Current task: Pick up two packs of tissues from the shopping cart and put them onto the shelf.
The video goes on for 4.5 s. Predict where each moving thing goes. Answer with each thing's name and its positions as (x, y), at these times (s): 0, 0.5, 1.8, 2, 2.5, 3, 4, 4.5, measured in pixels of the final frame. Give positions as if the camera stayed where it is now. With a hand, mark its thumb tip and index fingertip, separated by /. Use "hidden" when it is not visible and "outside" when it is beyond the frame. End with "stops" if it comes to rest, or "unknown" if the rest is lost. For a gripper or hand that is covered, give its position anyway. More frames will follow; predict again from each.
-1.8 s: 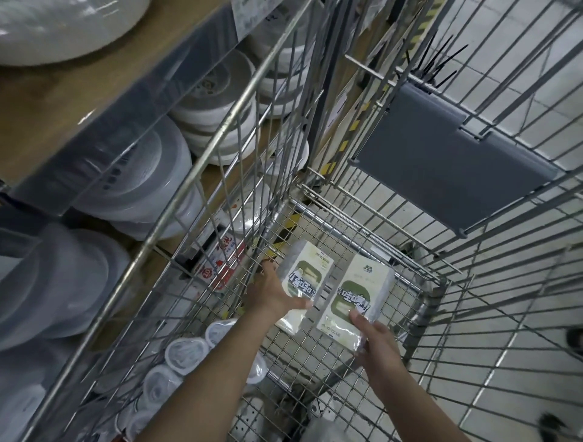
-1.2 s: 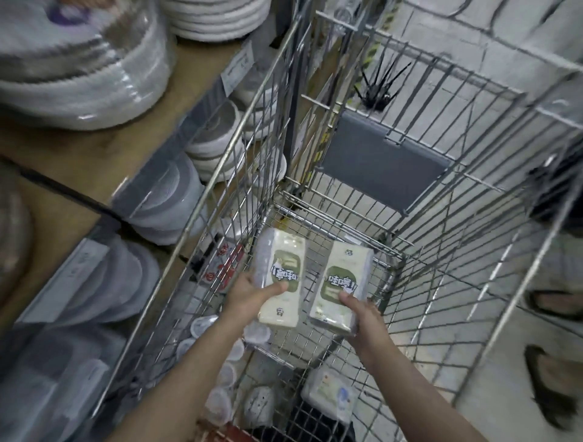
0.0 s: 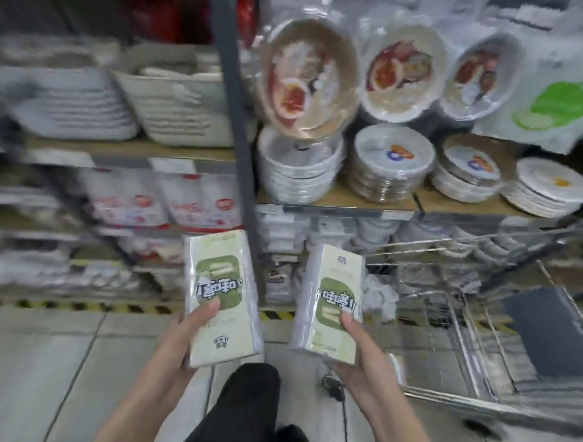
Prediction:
green and white tissue pack: (221, 297) outside outside outside outside outside outside outside
green and white tissue pack: (330, 303) (128, 300) outside outside outside outside outside outside
left hand: (229, 316)/(231, 299) outside outside outside outside outside outside outside
right hand: (339, 318)/(324, 314) (120, 315)/(121, 310) outside outside outside outside outside outside

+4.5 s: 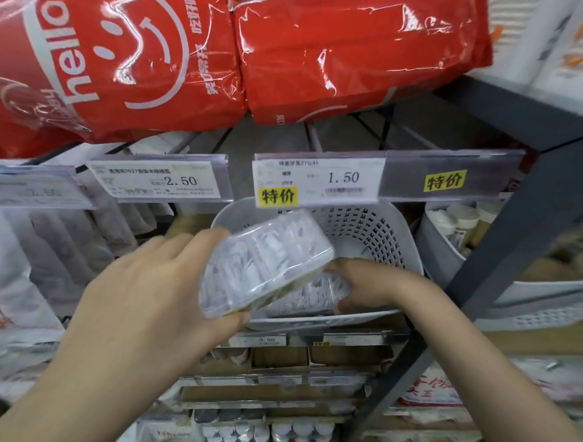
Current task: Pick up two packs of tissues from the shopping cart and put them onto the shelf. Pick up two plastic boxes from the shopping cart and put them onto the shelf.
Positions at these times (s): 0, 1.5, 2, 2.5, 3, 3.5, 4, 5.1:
green and white tissue pack: (266, 262) (313, 262) (320, 258) (326, 253) (326, 253) hidden hidden hidden
left hand: (246, 330)/(227, 246) (284, 271)/(277, 261) (288, 268)/(291, 260) (305, 245)/(301, 230) outside outside outside outside
right hand: (333, 306)/(316, 264) (352, 248)/(358, 243) (389, 233)/(384, 211) (378, 249)/(386, 230) outside outside outside outside

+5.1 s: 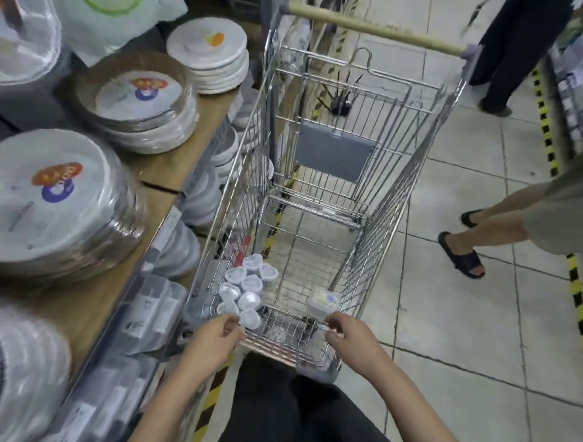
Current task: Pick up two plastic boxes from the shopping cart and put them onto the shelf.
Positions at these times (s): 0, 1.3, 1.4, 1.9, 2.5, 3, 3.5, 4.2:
small clear plastic box with yellow and blue label: (323, 302) (306, 288) (295, 285) (274, 284) (262, 268) (230, 294) outside hidden
small clear plastic box with yellow and blue label: hidden (326, 295) (324, 295) (317, 297) (308, 274) (306, 275) (251, 424) hidden
left hand: (241, 327)/(242, 317) (298, 297)/(302, 273) (288, 296)/(291, 271) (269, 298)/(267, 274) (260, 289)/(252, 265) (244, 335)/(216, 286) outside unknown
right hand: (324, 328)/(323, 316) (324, 314)/(328, 299) (321, 316)/(327, 296) (326, 309)/(331, 285) (302, 292)/(315, 268) (307, 306)/(308, 265) outside/(236, 417) unknown

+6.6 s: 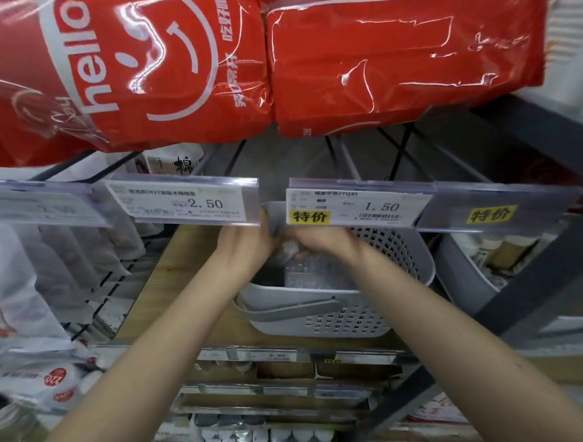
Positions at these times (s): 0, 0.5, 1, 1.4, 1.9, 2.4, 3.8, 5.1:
small clear plastic box with yellow and blue label: (271, 255) (265, 264) (264, 276) (267, 275) hidden hidden hidden hidden
small clear plastic box with yellow and blue label: (288, 251) (282, 254) (279, 259) (283, 256) hidden hidden hidden hidden
left hand: (273, 232)/(263, 227) (269, 237)/(260, 232) (269, 261)/(265, 259) (280, 249)/(285, 239) (348, 292)/(351, 269) outside outside outside
right hand: (282, 234)/(276, 238) (280, 237)/(274, 242) (277, 258)/(272, 249) (285, 253)/(286, 246) (384, 312)/(376, 282) outside outside outside

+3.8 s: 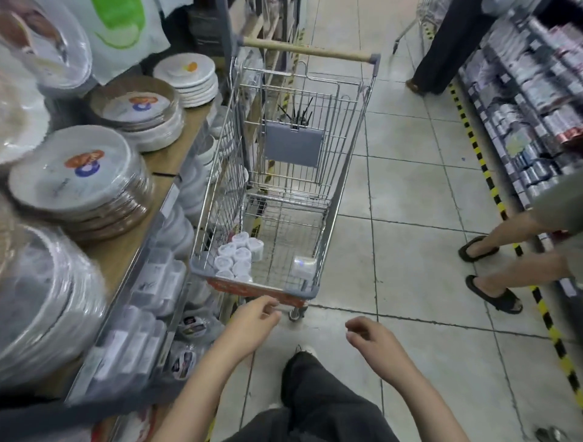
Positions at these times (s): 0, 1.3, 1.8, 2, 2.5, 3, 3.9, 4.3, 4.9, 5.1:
small clear plastic box with yellow and blue label: (304, 265) (304, 265) (304, 262) (294, 254) (276, 237) (253, 225) (169, 335) outside hidden hidden
small clear plastic box with yellow and blue label: hidden (300, 261) (300, 261) (300, 261) (291, 247) (280, 231) (229, 259) outside hidden hidden
left hand: (279, 310)/(279, 301) (296, 270)/(299, 253) (301, 269)/(299, 256) (287, 262)/(289, 247) (276, 250)/(274, 230) (258, 241)/(248, 219) (156, 359)/(144, 348) outside unknown
right hand: (346, 333)/(342, 326) (296, 254)/(298, 252) (296, 256)/(298, 257) (296, 263)/(299, 263) (299, 275)/(301, 258) (273, 240)/(286, 233) (232, 278)/(221, 253) outside unknown

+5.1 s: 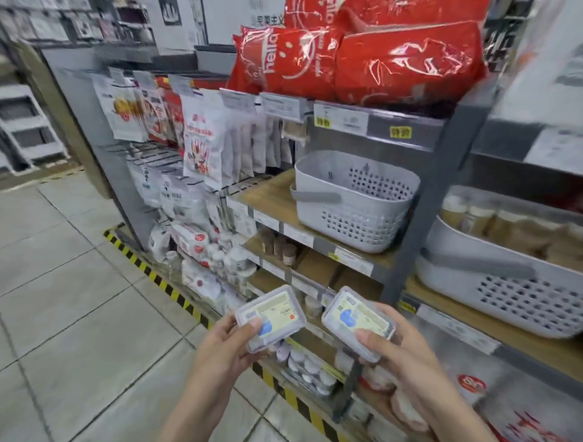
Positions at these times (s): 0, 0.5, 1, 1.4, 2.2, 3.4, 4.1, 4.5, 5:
small clear plastic box with yellow and blue label: (270, 318) (266, 191) (300, 147) (311, 159) (309, 168) (307, 181) (310, 181) stops
small clear plastic box with yellow and blue label: (358, 324) (342, 198) (355, 168) (335, 176) (321, 179) (320, 185) (324, 189) stops
left hand: (261, 317)/(262, 303) (259, 190)/(263, 190) (299, 146)/(298, 142) (315, 157)/(313, 150) (318, 170)/(321, 158) (321, 184)/(317, 173) (310, 187)/(309, 186) (310, 185)/(313, 189) (312, 185)/(313, 188)
right hand: (347, 333)/(351, 303) (334, 198)/(346, 192) (357, 166)/(357, 160) (334, 171)/(338, 173) (311, 184)/(318, 183) (312, 187)/(317, 191) (319, 197)/(320, 199) (320, 198)/(321, 199) (325, 193)/(323, 193)

